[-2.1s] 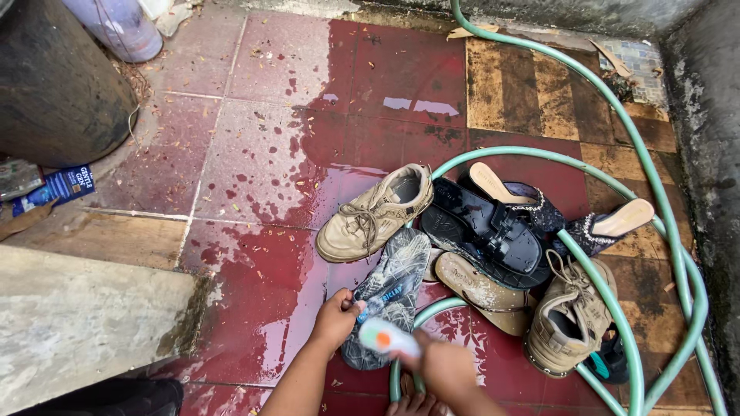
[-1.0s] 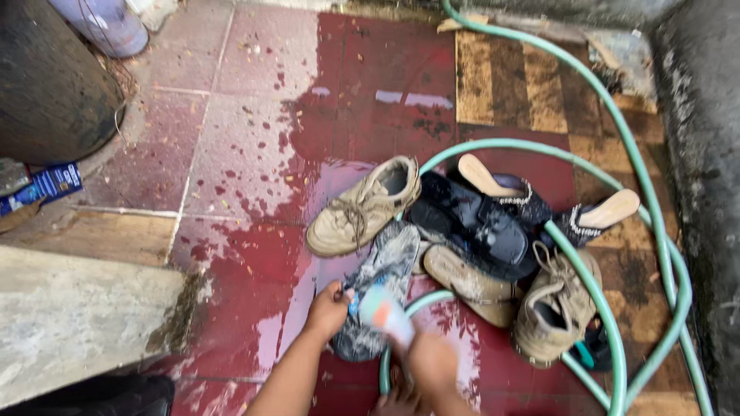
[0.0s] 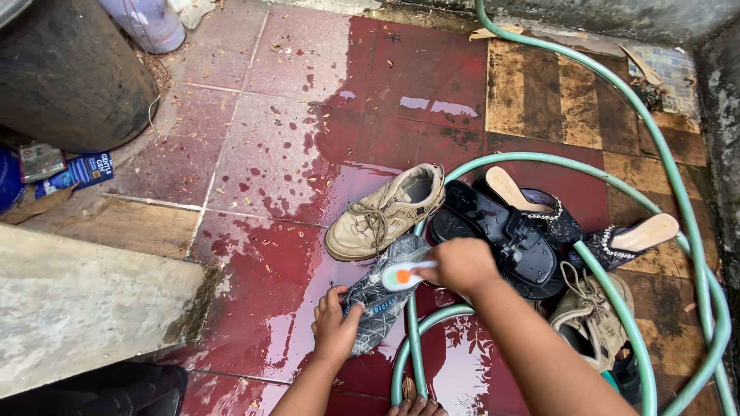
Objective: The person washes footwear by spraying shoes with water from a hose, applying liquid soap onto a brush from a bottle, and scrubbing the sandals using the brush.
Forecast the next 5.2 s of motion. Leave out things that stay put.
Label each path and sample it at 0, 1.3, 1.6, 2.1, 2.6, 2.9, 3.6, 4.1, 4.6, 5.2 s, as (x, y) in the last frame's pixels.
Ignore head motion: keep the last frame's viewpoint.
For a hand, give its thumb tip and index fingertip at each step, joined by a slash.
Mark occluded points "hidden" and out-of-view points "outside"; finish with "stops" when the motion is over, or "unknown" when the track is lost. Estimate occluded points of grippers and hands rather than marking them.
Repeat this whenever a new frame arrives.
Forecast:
white scrub brush with orange dot: (408, 275) (384, 299) (394, 316) (373, 311) (373, 294) (360, 299) (347, 331) (364, 339) (405, 339) (460, 299)
left hand: (358, 307)/(343, 288) (329, 319)/(334, 302) (344, 321)/(334, 307) (364, 354)/(372, 323) (354, 365)/(365, 346) (348, 363)/(360, 348) (374, 268)/(379, 269) (379, 280)/(370, 271) (384, 292)/(369, 277) (384, 302)/(388, 303)
right hand: (414, 278)/(431, 268) (393, 305)/(413, 292) (405, 320)/(420, 309) (385, 298)/(406, 283) (372, 316)/(397, 316) (360, 317)/(386, 312) (352, 341)/(375, 334) (363, 357)/(382, 358) (417, 357)/(427, 353) (478, 310)/(458, 309)

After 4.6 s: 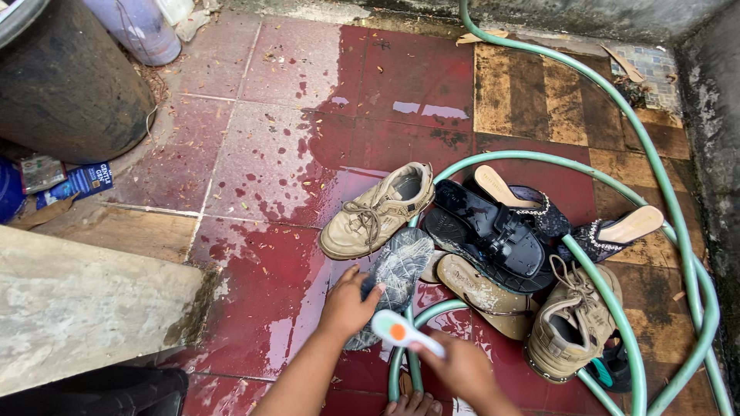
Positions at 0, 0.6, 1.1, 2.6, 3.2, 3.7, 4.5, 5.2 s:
white scrub brush with orange dot: (405, 334) (458, 293) (461, 278) (397, 285) (414, 266) (395, 277) (378, 331) (374, 324)
blue-grey patterned flip-flop: (388, 285) (388, 295) (391, 304) (381, 299) stops
left hand: (383, 288)/(368, 274) (383, 298)/(387, 298) (393, 304)/(376, 288) (372, 300)/(369, 281) (372, 302)/(363, 281) (371, 302)/(363, 281) (357, 285)/(361, 284) (357, 289)/(359, 287)
right hand: (417, 351)/(427, 348) (475, 303)/(456, 303) (466, 272)/(451, 285) (398, 285)/(399, 293) (414, 263)/(407, 278) (398, 278)/(398, 292) (379, 338)/(384, 328) (378, 332)/(388, 310)

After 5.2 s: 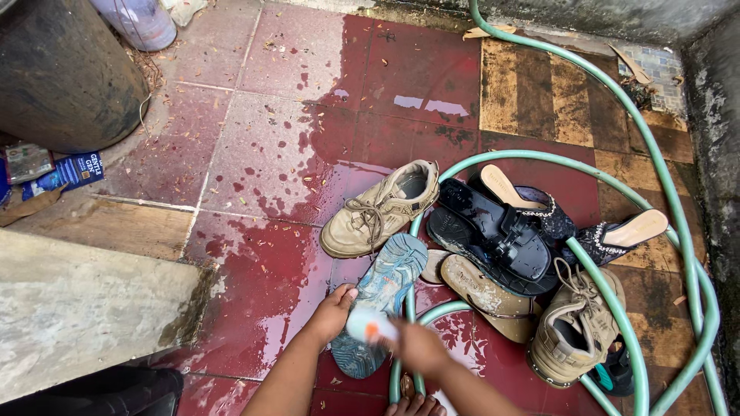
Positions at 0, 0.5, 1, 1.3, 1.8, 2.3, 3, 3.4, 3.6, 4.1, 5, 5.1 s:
white scrub brush with orange dot: (372, 328) (440, 249) (372, 299) (368, 341) (389, 325) (408, 308) (454, 292) (531, 301) (503, 309) (606, 281) outside outside
blue-grey patterned flip-flop: (378, 304) (378, 307) (380, 312) (383, 304) (384, 289) (383, 288) (447, 300) (517, 318) (515, 320) (592, 304) outside outside
left hand: (355, 291)/(357, 289) (354, 297)/(359, 294) (352, 295)/(359, 290) (356, 289)/(364, 286) (357, 281)/(363, 280) (348, 283)/(352, 285) (428, 332)/(412, 288) (496, 330)/(478, 283) (497, 329)/(480, 280) (580, 312)/(566, 267) outside/(727, 305) outside/(725, 305)
right hand: (376, 337)/(387, 313) (438, 255)/(439, 272) (374, 302)/(389, 300) (375, 340)/(394, 315) (381, 354)/(402, 344) (400, 325)/(419, 321) (464, 316)/(461, 315) (526, 320)/(522, 325) (518, 328)/(520, 319) (616, 312)/(592, 312) outside outside

